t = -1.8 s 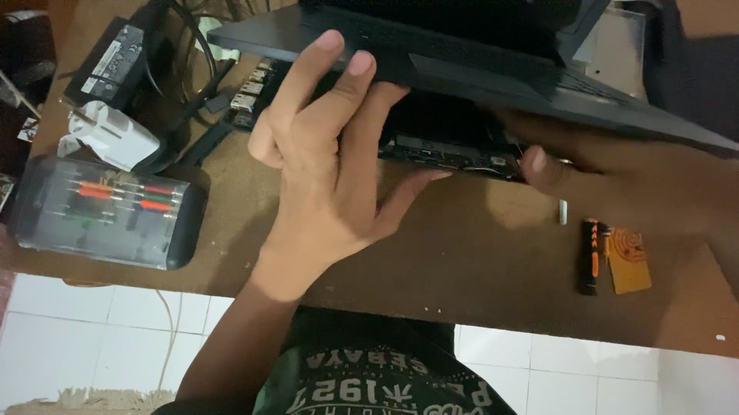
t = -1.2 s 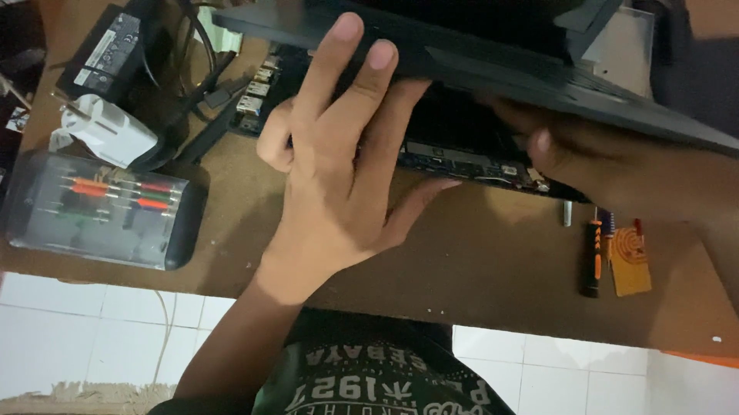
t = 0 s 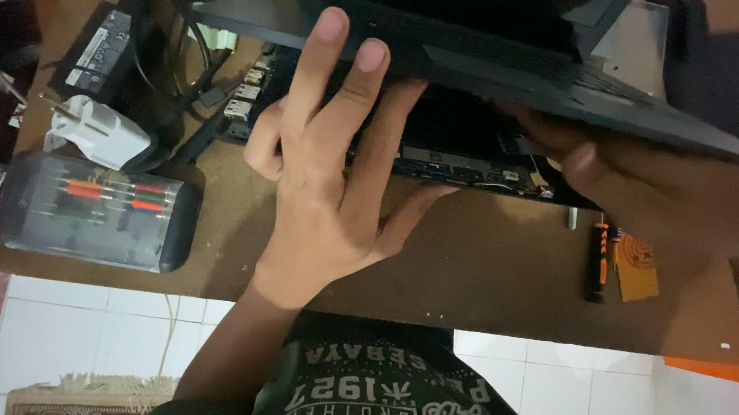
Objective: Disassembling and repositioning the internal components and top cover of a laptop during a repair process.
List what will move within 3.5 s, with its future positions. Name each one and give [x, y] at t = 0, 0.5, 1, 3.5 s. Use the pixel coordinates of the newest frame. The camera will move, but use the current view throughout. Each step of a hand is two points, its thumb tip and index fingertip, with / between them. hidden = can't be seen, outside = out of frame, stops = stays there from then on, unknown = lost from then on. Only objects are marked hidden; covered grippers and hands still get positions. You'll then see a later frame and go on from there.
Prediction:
dark gray laptop top cover with keyboard: [462, 48] [475, 46] [478, 48] [472, 75]
left hand: [456, 165]/[413, 77] [456, 174]/[412, 72] [459, 178]/[414, 75] [510, 241]/[472, 129]
right hand: [558, 154]/[525, 114] [547, 130]/[491, 91] [546, 128]/[498, 91] unknown

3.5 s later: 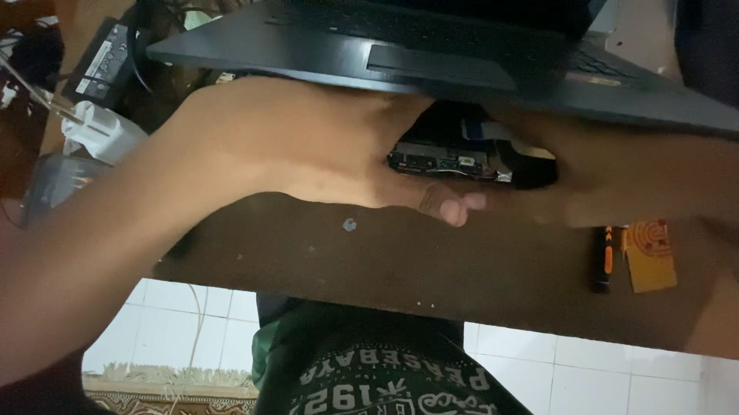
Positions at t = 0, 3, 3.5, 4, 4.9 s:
dark gray laptop top cover with keyboard: [436, 52] [435, 64] [433, 65] [435, 62] [443, 67]
left hand: [473, 214]/[452, 110] [465, 222]/[451, 107] [455, 234]/[463, 102] [452, 215]/[469, 110] [454, 224]/[456, 97]

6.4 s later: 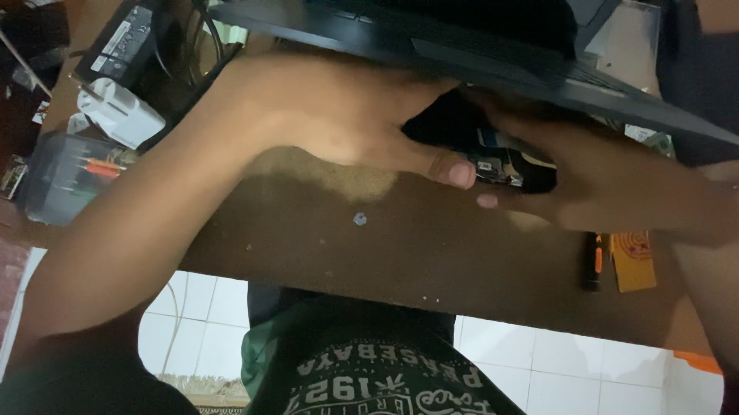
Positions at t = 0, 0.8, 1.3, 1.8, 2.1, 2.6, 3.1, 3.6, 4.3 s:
dark gray laptop top cover with keyboard: [468, 46] [464, 57] [459, 66] [457, 66] [459, 65] [463, 62] [462, 60] [466, 68] [475, 82]
left hand: [472, 183]/[474, 82] [466, 197]/[473, 84] [463, 206]/[451, 101] [425, 228]/[454, 118] [423, 227]/[452, 127] [426, 216]/[452, 115] [438, 206]/[463, 113] [462, 252]/[443, 197] [401, 167]/[376, 121]
right hand: [478, 196]/[461, 94] [472, 197]/[466, 114] [461, 206]/[453, 125] [465, 207]/[467, 127] [469, 210]/[453, 122] [471, 194]/[466, 126] [533, 163]/[460, 174] [504, 186]/[478, 159] [485, 205]/[463, 192]

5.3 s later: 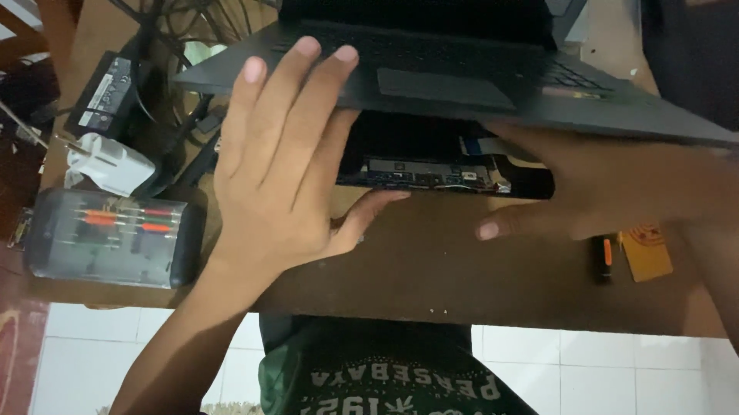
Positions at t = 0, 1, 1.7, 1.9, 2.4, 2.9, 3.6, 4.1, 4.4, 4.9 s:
dark gray laptop top cover with keyboard: [441, 74] [442, 67] [437, 61] [435, 63] [432, 70] [431, 73] [420, 79] [414, 81] [411, 79] [406, 81]
left hand: [402, 196]/[350, 117] [406, 192]/[360, 113] [404, 183]/[364, 109] [400, 184]/[361, 121] [400, 189]/[364, 119] [400, 193]/[365, 119] [398, 186]/[360, 133] [390, 192]/[361, 135] [392, 190]/[361, 125] [385, 193]/[362, 121]
right hand: [473, 232]/[481, 113] [492, 132]/[470, 109] [510, 130]/[515, 115] [507, 141]/[532, 183] [498, 144]/[524, 157] [500, 160]/[512, 138] [509, 180]/[545, 188] [484, 220]/[513, 172] [481, 208]/[507, 175] [476, 203]/[481, 163]

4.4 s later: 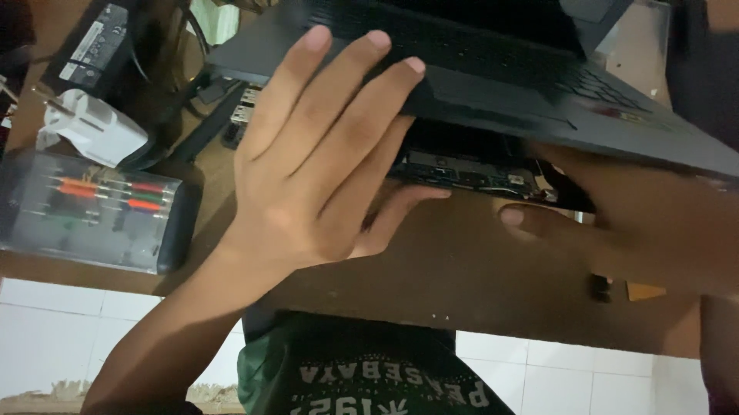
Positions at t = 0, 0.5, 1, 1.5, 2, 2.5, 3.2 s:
right hand: [501, 218]/[526, 185] [498, 213]/[504, 170] [502, 218]/[529, 184] [517, 185]/[499, 156] [535, 167]/[538, 175] [531, 175]/[530, 166] [523, 180]/[556, 200]

